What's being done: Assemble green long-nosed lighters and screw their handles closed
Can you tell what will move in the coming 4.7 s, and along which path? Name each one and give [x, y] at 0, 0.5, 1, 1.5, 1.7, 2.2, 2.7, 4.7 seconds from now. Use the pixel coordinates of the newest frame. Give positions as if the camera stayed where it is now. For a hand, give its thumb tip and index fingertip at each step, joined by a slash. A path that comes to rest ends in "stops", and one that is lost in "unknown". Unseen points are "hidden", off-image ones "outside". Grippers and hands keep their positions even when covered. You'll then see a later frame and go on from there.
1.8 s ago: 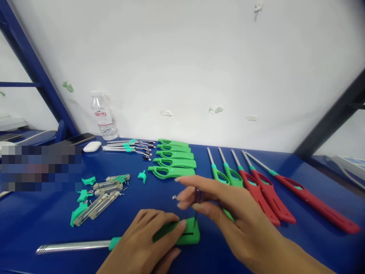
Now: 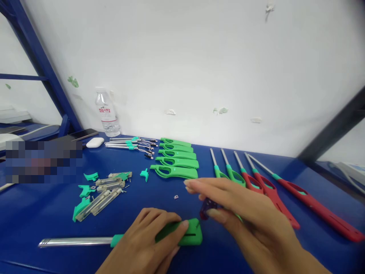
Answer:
green long-nosed lighter: [120, 241] [121, 239] [120, 240] [120, 241] [121, 240] [120, 241] [121, 240] [162, 211]
purple-handled screwdriver: [204, 214] [207, 212] [207, 214] [205, 209] [207, 211] [205, 212] [206, 213] [181, 201]
left hand: [168, 236]/[190, 225] [169, 236]/[189, 226] [169, 236]/[189, 225] [169, 237]/[189, 228] [170, 237]/[190, 226] [171, 238]/[190, 226] [169, 236]/[189, 224] [134, 206]/[159, 195]
right hand: [208, 208]/[188, 186] [205, 211]/[191, 199] [202, 216]/[190, 196] [212, 209]/[190, 181] [206, 211]/[193, 200] [208, 209]/[190, 188] [210, 208]/[190, 199] [190, 266]/[167, 217]

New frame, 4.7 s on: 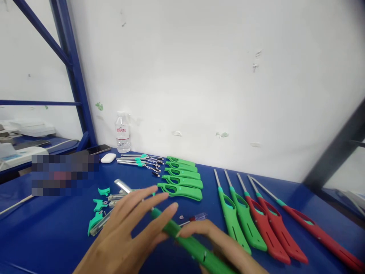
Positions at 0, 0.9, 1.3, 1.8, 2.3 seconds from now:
green long-nosed lighter: [173, 228] [207, 199] [223, 204] [218, 208] [221, 208]
left hand: [148, 222]/[171, 212] [146, 220]/[167, 219] [143, 204]/[153, 202] [135, 192]/[140, 192] [136, 170]/[138, 162]
right hand: outside/[179, 233] [213, 220]/[208, 199] [215, 202]/[213, 199] [209, 204]/[204, 203] [184, 202]/[188, 195]

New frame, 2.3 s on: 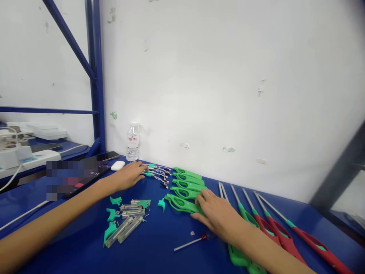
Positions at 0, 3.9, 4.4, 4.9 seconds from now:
green handle base half: [184, 205] hidden outside outside
green handle cover half: [186, 203] [190, 211] stops
metal nozzle tube with wires: [148, 174] hidden outside outside

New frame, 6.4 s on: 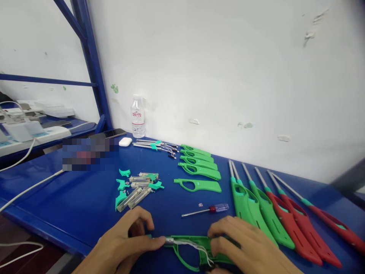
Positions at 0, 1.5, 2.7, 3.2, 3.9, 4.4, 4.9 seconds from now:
green handle base half: [204, 250] [205, 251] [208, 250] [209, 249] stops
metal nozzle tube with wires: [163, 241] [163, 240] [150, 238] stops
teal plastic trigger: [152, 177] [152, 177] [160, 176] [183, 246] [197, 247] [197, 249] [200, 250]
left hand: [141, 239]/[161, 247] [143, 236]/[160, 247] [158, 176]/[164, 178] [167, 235]/[197, 234] [183, 232]/[192, 242] [179, 232]/[185, 245] [177, 235]/[188, 247]
right hand: [211, 271]/[215, 257] [215, 257]/[217, 254] stops

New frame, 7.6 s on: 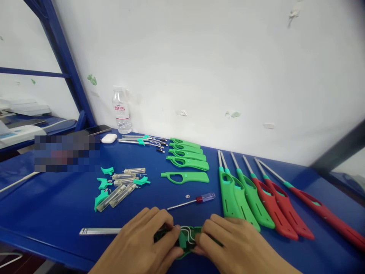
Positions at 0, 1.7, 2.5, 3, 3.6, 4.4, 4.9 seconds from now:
right hand: [197, 243]/[206, 252] [199, 223]/[192, 223] [200, 224]/[191, 220] [196, 248]/[201, 247] [195, 242]/[203, 248] [194, 247]/[203, 252] [200, 206]/[193, 202]

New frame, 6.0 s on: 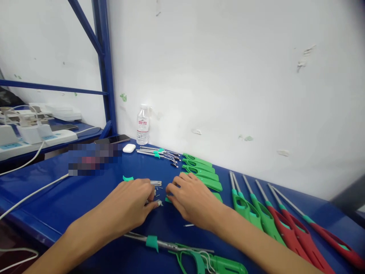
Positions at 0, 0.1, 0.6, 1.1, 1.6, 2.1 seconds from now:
clear fuel tank: [153, 205] [154, 208] [152, 213] [169, 193] [219, 218] [217, 236]
left hand: [153, 199]/[149, 204] [153, 194]/[150, 202] [143, 197]/[146, 200] [149, 195]/[149, 203] [153, 200]/[153, 205] [153, 195]/[155, 201]
right hand: [169, 197]/[171, 196] [168, 198]/[170, 197] [159, 212]/[160, 207] [176, 193]/[171, 190] [218, 212]/[215, 215] [209, 229]/[209, 237]

